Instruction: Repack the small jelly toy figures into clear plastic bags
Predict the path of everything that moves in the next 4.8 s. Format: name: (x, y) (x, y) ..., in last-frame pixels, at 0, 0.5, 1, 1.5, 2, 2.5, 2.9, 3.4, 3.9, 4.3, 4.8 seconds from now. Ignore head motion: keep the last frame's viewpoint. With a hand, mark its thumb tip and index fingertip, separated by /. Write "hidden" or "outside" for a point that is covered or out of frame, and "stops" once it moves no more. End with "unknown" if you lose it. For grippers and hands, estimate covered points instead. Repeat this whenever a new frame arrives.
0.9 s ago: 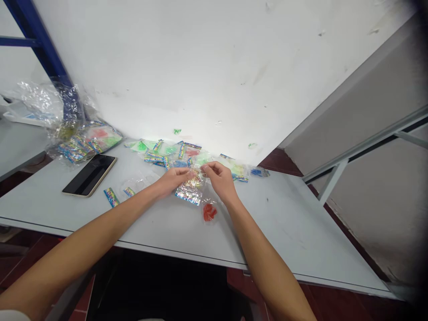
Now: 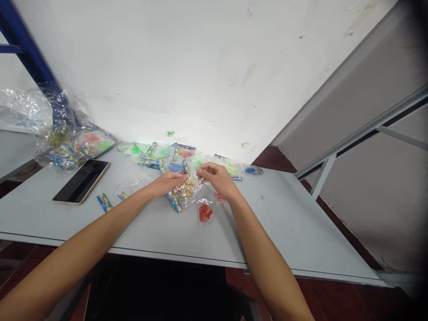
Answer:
clear bag with yellow jelly toy: (185, 191) (184, 187) (180, 185) (180, 188) (196, 168) stops
clear bag with blue header: (127, 190) (127, 190) (127, 190) (127, 190) (127, 190) (127, 190) (128, 193) (175, 174) (182, 177) (181, 176) (177, 182)
left hand: (190, 176)/(185, 188) (188, 172)/(190, 175) (182, 165)/(186, 170) (186, 172)/(187, 172) (155, 163)/(157, 161) (131, 191)/(115, 183) (124, 186)/(112, 190) (180, 162)/(175, 168) (189, 168)/(188, 166) (189, 164)/(186, 175) (188, 167)/(184, 162)
right hand: (198, 170)/(197, 172) (200, 168)/(198, 170) (198, 171)/(192, 172) (190, 173)/(189, 172) (215, 159)/(215, 156) (203, 168)/(200, 168) (199, 179)/(198, 181) (183, 176)/(188, 158) (187, 176)/(185, 165) (193, 172)/(192, 167) (193, 173)/(191, 176)

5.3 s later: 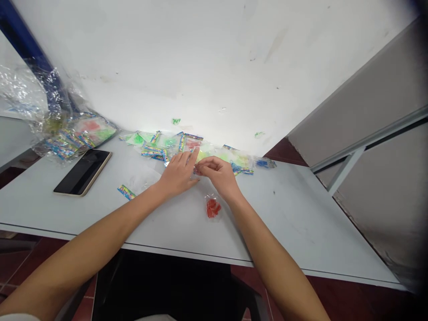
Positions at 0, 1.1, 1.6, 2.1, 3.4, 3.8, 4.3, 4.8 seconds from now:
red jelly toy: (213, 208) (213, 208) (213, 208) (213, 208) (208, 212) (208, 169) (207, 167) (197, 169)
left hand: (198, 178)/(201, 150) (192, 175)/(192, 168) (192, 177)/(196, 160) (194, 179)/(196, 160) (187, 166)/(183, 145) (187, 172)/(189, 149) (190, 176)/(193, 152) (196, 177)/(192, 151)
right hand: (201, 167)/(199, 163) (213, 148)/(200, 151) (214, 147)/(198, 148) (213, 148)/(196, 148) (209, 206)/(208, 204) (212, 165)/(218, 164) (212, 163)/(216, 164) (201, 163)/(206, 164)

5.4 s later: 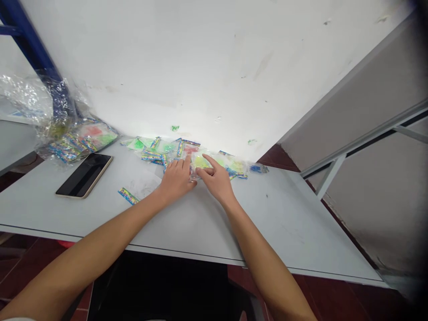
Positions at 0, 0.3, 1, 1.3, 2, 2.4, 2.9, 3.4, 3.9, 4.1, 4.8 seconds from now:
clear bag with blue header: (193, 175) (193, 170) (190, 183) (190, 180) (188, 185) (186, 184) (207, 161) stops
red jelly toy: (193, 175) (193, 175) (191, 177) (191, 174) (190, 181) (188, 180) (211, 160) stops
clear bag with blue header: (133, 193) (133, 193) (133, 193) (133, 193) (133, 193) (133, 193) (133, 193) (148, 195) (184, 184) (185, 180) (187, 167)
left hand: (192, 179)/(190, 156) (202, 181)/(189, 152) (198, 164)/(197, 168) (193, 159)/(192, 164) (199, 167)/(194, 171) (196, 164)/(190, 170) (153, 170)/(144, 172) (160, 179)/(149, 180) (193, 173)/(193, 171) (193, 172)/(194, 170) (189, 159)/(187, 162)
right hand: (201, 171)/(202, 155) (204, 165)/(206, 152) (203, 167)/(203, 159) (206, 166)/(202, 164) (198, 170)/(197, 171) (200, 172)/(200, 175) (224, 161)/(225, 157) (208, 163)/(206, 160) (190, 173)/(189, 170) (197, 170)/(193, 172) (198, 171)/(193, 165)

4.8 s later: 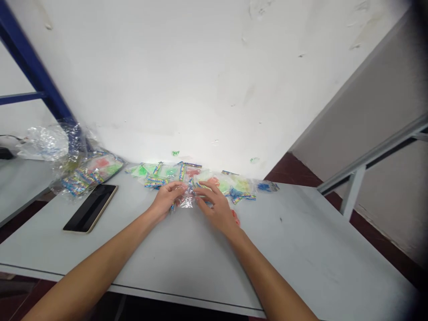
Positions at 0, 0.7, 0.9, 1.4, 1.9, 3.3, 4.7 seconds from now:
clear bag with blue header: (183, 198) (178, 210) (179, 209) (178, 211) (189, 208) (191, 208) (185, 198)
red jelly toy: (235, 218) (235, 218) (235, 218) (235, 218) (235, 218) (235, 218) (227, 223)
left hand: (188, 186)/(187, 187) (190, 192)/(190, 195) (189, 193)/(188, 192) (190, 192)/(189, 195) (198, 218)/(199, 187) (192, 212)/(200, 188) (188, 200)/(189, 178)
right hand: (198, 197)/(192, 192) (196, 199)/(196, 195) (198, 197)/(199, 195) (193, 206)/(187, 203) (194, 208)/(185, 201) (194, 211)/(186, 208) (227, 221)/(228, 217)

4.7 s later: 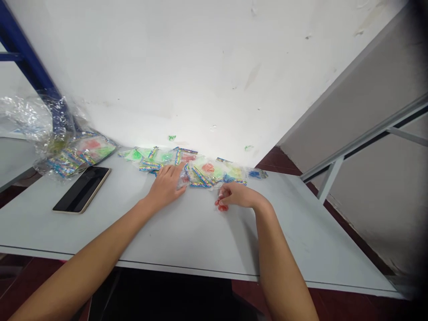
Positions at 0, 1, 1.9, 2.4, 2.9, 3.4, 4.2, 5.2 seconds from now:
clear bag with blue header: (183, 181) (190, 186) (188, 187) (187, 186) (189, 184) (189, 188) (185, 194) (184, 190)
red jelly toy: (222, 205) (204, 185) (190, 187) (187, 186) (188, 188) (190, 191) (189, 189) (188, 186)
left hand: (185, 184)/(187, 162) (191, 195)/(197, 171) (191, 192)/(190, 167) (190, 189)/(190, 165) (191, 189)/(191, 164) (197, 196)/(194, 164) (191, 175)/(191, 178) (188, 171)/(185, 177)
right hand: (222, 203)/(223, 200) (202, 175)/(205, 178) (197, 178)/(194, 180) (194, 179)/(192, 184) (198, 174)/(206, 186) (201, 180)/(204, 184) (203, 172)/(203, 168) (202, 178)/(198, 176)

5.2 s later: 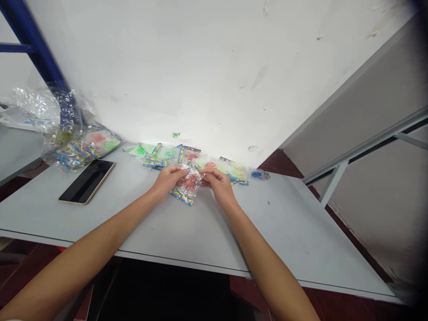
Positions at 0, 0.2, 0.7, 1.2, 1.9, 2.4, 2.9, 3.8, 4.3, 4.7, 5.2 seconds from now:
clear bag with blue header: (187, 185) (188, 184) (192, 207) (208, 172) (206, 168) stops
red jelly toy: (191, 183) (190, 182) (197, 201) (212, 167) stops
clear bag with blue jelly toy: (177, 168) (177, 168) (177, 168) (177, 168) (177, 168) (177, 168) (178, 171) (187, 178) (186, 177) (187, 178) (189, 174)
left hand: (191, 168)/(187, 174) (191, 170)/(187, 175) (169, 156)/(169, 167) (106, 174)/(89, 168) (155, 173)/(147, 174) (169, 167)/(164, 171) (180, 170)/(182, 172) (191, 173)/(187, 171) (192, 174)/(193, 171) (193, 176)/(194, 178) (194, 172)/(195, 167)
right hand: (204, 175)/(201, 173) (204, 173)/(202, 170) (200, 185)/(199, 189) (212, 172)/(210, 177) (205, 176)/(205, 182) (201, 178)/(202, 184) (198, 173)/(196, 178) (195, 176)/(197, 175) (194, 179)/(196, 177) (199, 181)/(200, 178) (196, 174)/(200, 176)

